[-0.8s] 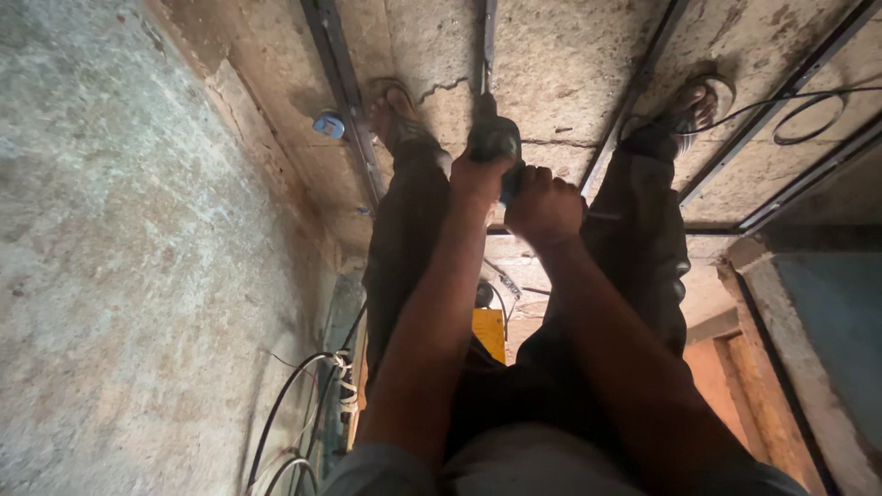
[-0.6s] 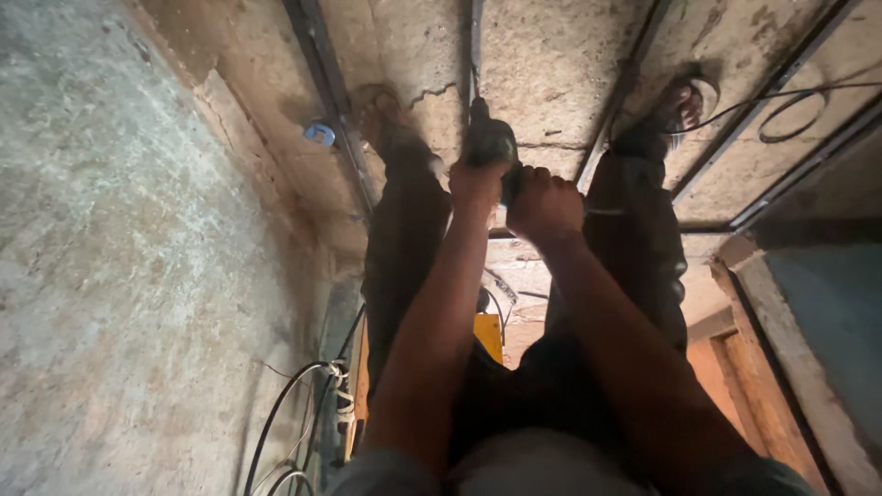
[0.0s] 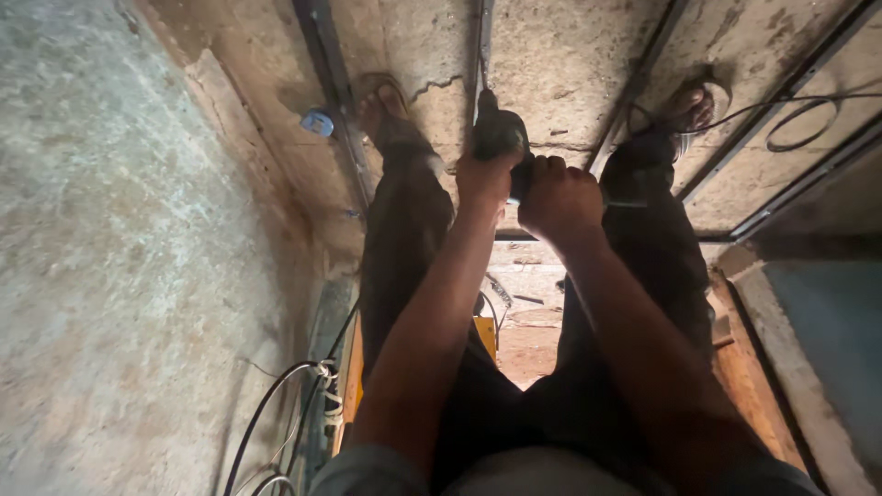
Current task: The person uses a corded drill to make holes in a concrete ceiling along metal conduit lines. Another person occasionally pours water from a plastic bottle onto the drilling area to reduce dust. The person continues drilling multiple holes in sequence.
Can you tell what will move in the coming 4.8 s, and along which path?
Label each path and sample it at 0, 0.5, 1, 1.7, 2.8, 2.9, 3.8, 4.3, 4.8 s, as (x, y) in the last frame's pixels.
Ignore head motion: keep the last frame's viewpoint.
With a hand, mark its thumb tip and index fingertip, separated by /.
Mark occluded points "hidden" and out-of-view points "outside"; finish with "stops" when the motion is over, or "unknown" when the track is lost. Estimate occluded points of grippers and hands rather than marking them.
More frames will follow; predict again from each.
left hand: (520, 154)/(498, 134) (515, 155)/(491, 134) (519, 156)/(497, 133) (515, 155)/(492, 133) (513, 159)/(492, 137) (512, 160)/(485, 139) (515, 177)/(495, 141) stops
right hand: (538, 195)/(543, 180) (534, 195)/(540, 184) (535, 200)/(541, 186) (532, 195)/(538, 183) (533, 209)/(540, 185) (530, 212)/(538, 187) (507, 208)/(525, 185) (506, 216)/(527, 189) (510, 208)/(527, 186)

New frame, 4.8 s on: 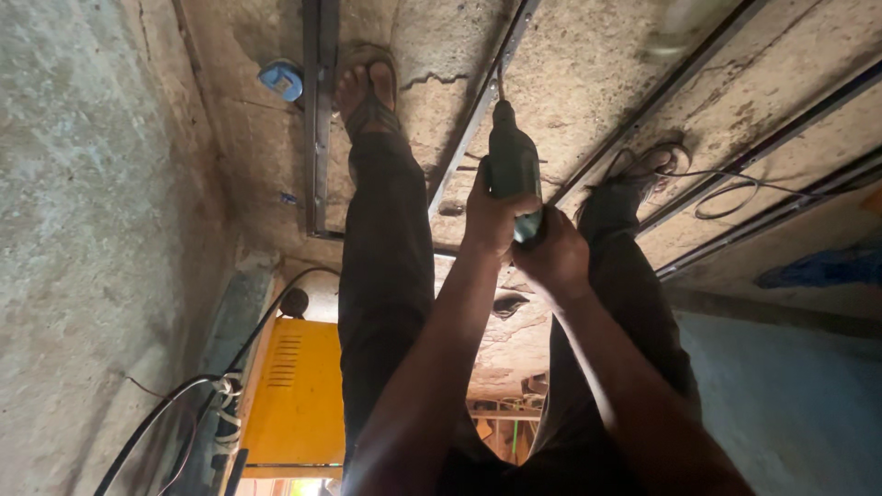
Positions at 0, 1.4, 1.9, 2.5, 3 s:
left hand: (536, 201)/(513, 156) (524, 209)/(513, 164) (521, 203)/(511, 166) (533, 175)/(515, 153) (514, 181)/(516, 163)
right hand: (513, 232)/(537, 212) (526, 241)/(546, 215) (525, 229)/(540, 219) (520, 233)/(531, 203) (562, 235)/(563, 201)

